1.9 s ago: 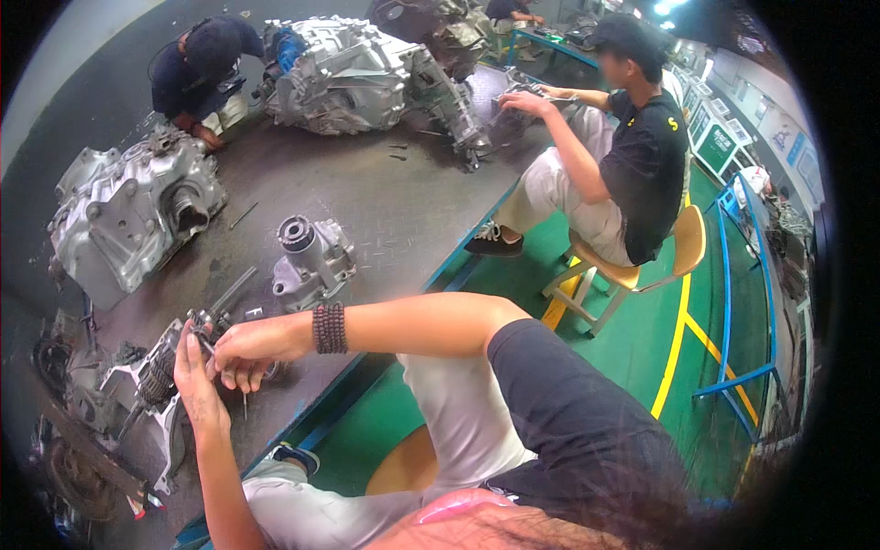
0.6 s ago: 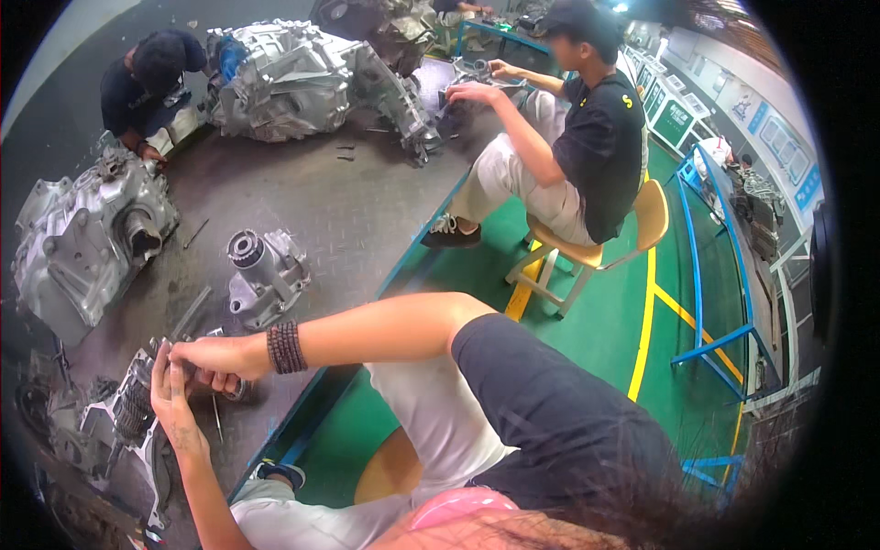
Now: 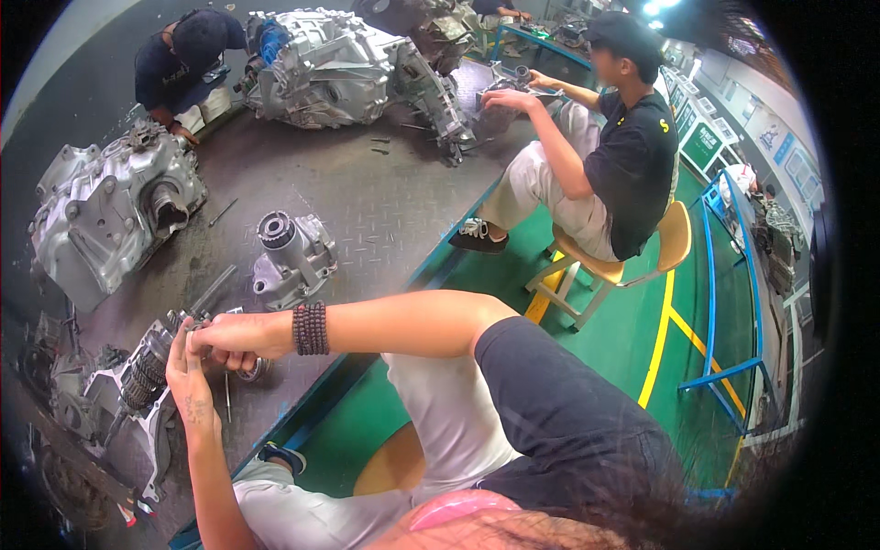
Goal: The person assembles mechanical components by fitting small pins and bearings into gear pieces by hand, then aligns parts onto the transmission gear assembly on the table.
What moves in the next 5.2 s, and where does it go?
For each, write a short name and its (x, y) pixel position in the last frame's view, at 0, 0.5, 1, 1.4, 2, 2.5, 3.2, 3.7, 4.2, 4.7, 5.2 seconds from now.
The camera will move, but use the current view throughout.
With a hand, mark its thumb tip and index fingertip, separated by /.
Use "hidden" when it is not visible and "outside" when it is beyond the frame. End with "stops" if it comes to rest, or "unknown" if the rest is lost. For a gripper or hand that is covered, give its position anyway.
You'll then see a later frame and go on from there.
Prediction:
short steel shaft: hidden hidden hidden hidden (190, 375) (210, 361) (253, 333) hidden hidden hidden hidden
small needle roller bearing: hidden hidden (191, 333) (203, 348) (203, 367) (217, 358) (265, 368) (288, 373) stops
left hand: (187, 332)/(188, 316) (181, 335)/(186, 319) (197, 337)/(186, 322) (201, 345)/(195, 324) (224, 369)/(197, 348) (239, 356)/(212, 330) (252, 360)/(238, 343) (295, 376)/(281, 352) (265, 371)/(247, 335) (271, 367)/(248, 328) (275, 375)/(248, 334)
right hand: (191, 346)/(214, 354) (186, 343)/(217, 357) (190, 310)/(210, 342) (185, 319)/(217, 340) (174, 298)/(181, 327) (186, 271)/(196, 314) (256, 324)/(257, 314) (242, 305)/(247, 300) (242, 296)/(248, 291) (246, 300)/(244, 291) (248, 306)/(243, 293)

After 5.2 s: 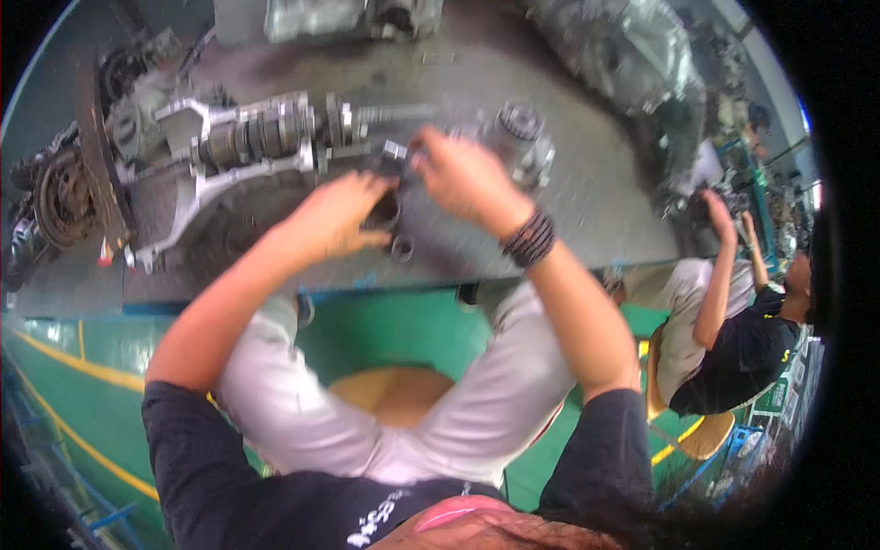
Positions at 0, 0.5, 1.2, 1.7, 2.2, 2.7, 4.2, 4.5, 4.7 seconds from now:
short steel shaft: hidden hidden hidden (404, 160) (397, 181) (387, 174) hidden hidden hidden
left hand: (381, 237)/(389, 180) (391, 232)/(398, 173) (384, 235)/(394, 175) (396, 227)/(389, 164) (394, 230)/(390, 169) (393, 225)/(381, 169) (365, 189)/(373, 159) (369, 185)/(379, 165) (367, 185)/(377, 166)
right hand: (419, 157)/(422, 142) (415, 170)/(415, 148) (413, 164)/(420, 156) (405, 164)/(415, 154) (404, 165)/(410, 153) (395, 170)/(396, 159) (396, 177)/(404, 170) (401, 178)/(415, 167) (399, 180)/(413, 170)

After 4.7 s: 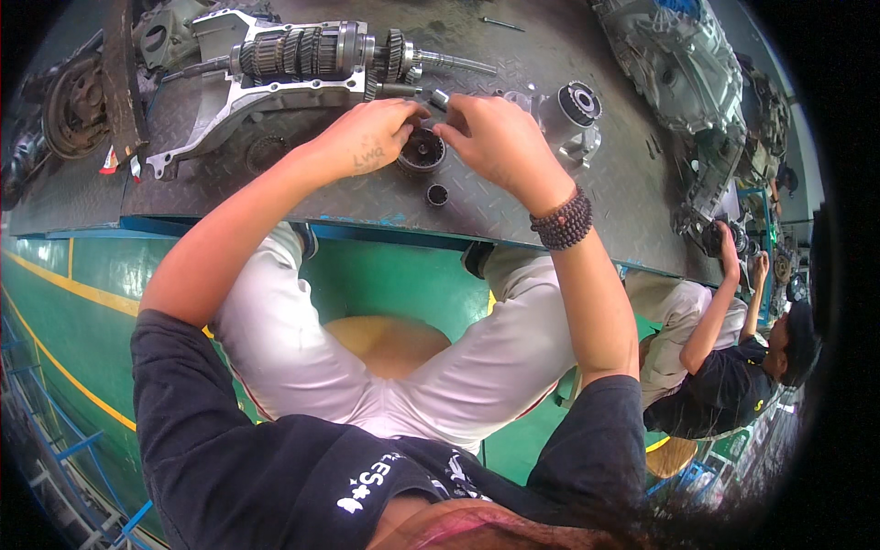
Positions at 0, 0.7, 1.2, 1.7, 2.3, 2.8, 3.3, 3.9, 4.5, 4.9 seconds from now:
short steel shaft: hidden hidden hidden hidden hidden hidden (426, 106) (431, 124) hidden hidden
left hand: (408, 126)/(422, 110) (410, 125)/(422, 112) (405, 124)/(419, 112) (402, 125)/(420, 111) (408, 125)/(420, 110) (412, 115)/(417, 96) (412, 111)/(417, 92) (426, 169)/(429, 113) stops
right hand: (447, 127)/(461, 121) (445, 122)/(458, 116) (442, 125)/(460, 119) (442, 125)/(458, 120) (448, 117)/(443, 106) (447, 119)/(436, 95) (447, 119)/(437, 97) stops

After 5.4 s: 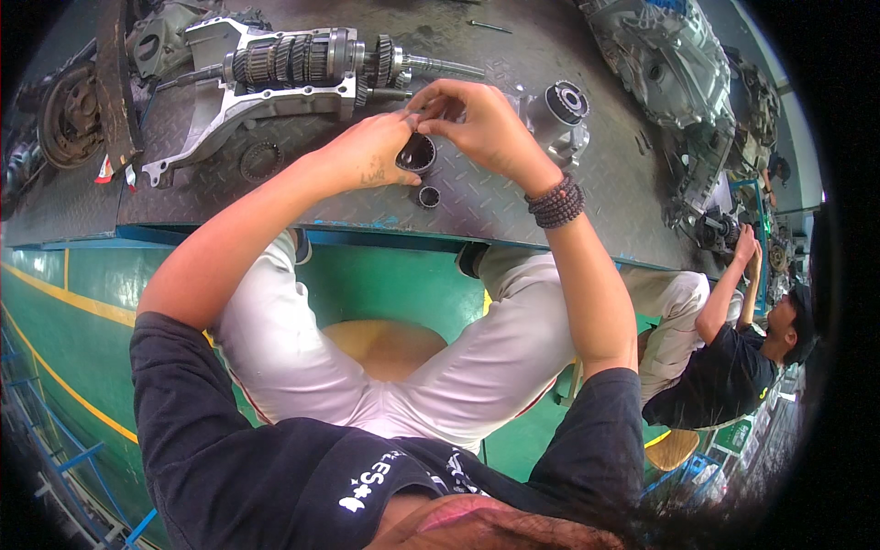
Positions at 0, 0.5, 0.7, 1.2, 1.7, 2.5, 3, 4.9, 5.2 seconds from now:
left hand: (413, 177)/(417, 127) (414, 176)/(419, 121) (411, 179)/(417, 127) (404, 178)/(415, 130) (404, 177)/(416, 129) (408, 180)/(418, 132) (428, 169)/(436, 121) (403, 150)/(402, 121) (403, 148)/(400, 119)

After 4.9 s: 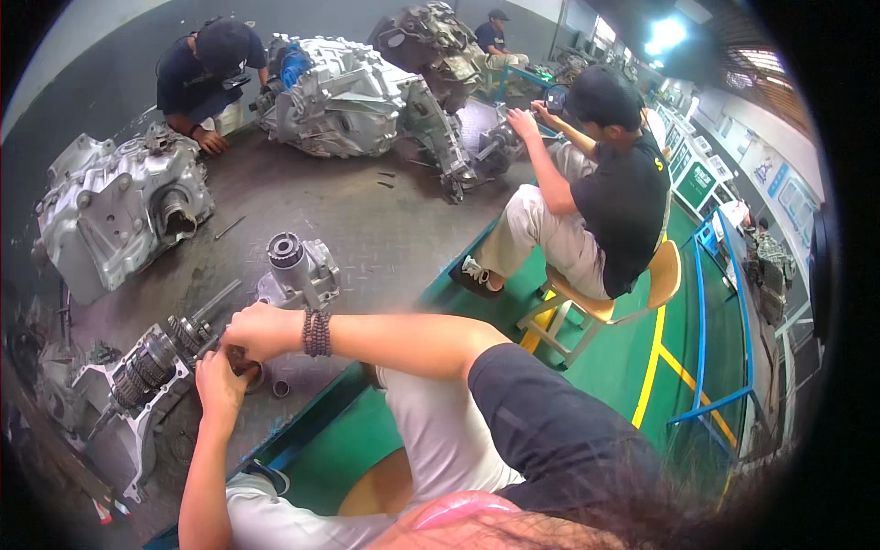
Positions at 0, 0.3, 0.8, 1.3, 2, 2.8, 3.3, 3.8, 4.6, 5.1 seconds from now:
short steel shaft: hidden hidden (216, 333) (202, 327) (197, 324) (210, 351) (201, 350) (201, 342) (228, 375) (232, 374)
left hand: (253, 369)/(234, 351) (251, 367)/(233, 351) (231, 350)/(230, 350) (196, 337)/(198, 323) (172, 328)/(186, 339) (188, 332)/(190, 357) (189, 341)/(188, 338) (191, 345)/(188, 336) (219, 396)/(210, 390) (226, 393)/(215, 380)
right hand: (249, 351)/(238, 343) (249, 351)/(241, 343) (214, 315)/(221, 304) (213, 298)/(221, 304) (207, 296)/(233, 319) (220, 366)/(228, 348) (212, 362)/(223, 351) (224, 344)/(225, 333) (232, 295)/(224, 296) (455, 188)/(468, 188)

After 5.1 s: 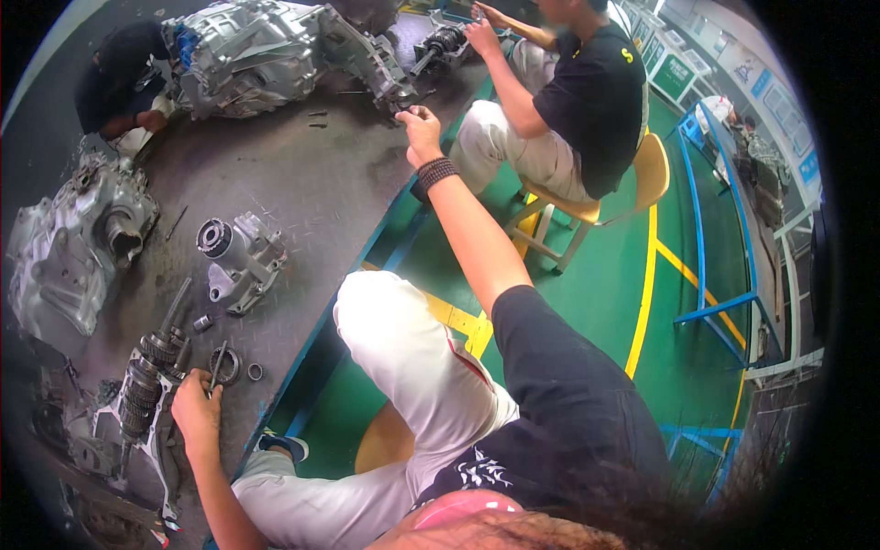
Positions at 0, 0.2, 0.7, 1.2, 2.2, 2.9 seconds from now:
short steel shaft: (217, 367) (217, 366) (217, 365) (221, 360) (195, 363) (174, 360)
left hand: (218, 387)/(205, 379) (217, 386)/(205, 375) (214, 386)/(202, 371) (218, 385)/(205, 370) (206, 372)/(197, 364) (176, 364)/(160, 351)
right hand: (393, 109)/(408, 105) (391, 115)/(404, 111) (397, 111)/(395, 110) (403, 111)/(403, 108) (196, 360)/(187, 343) (189, 360)/(186, 345)

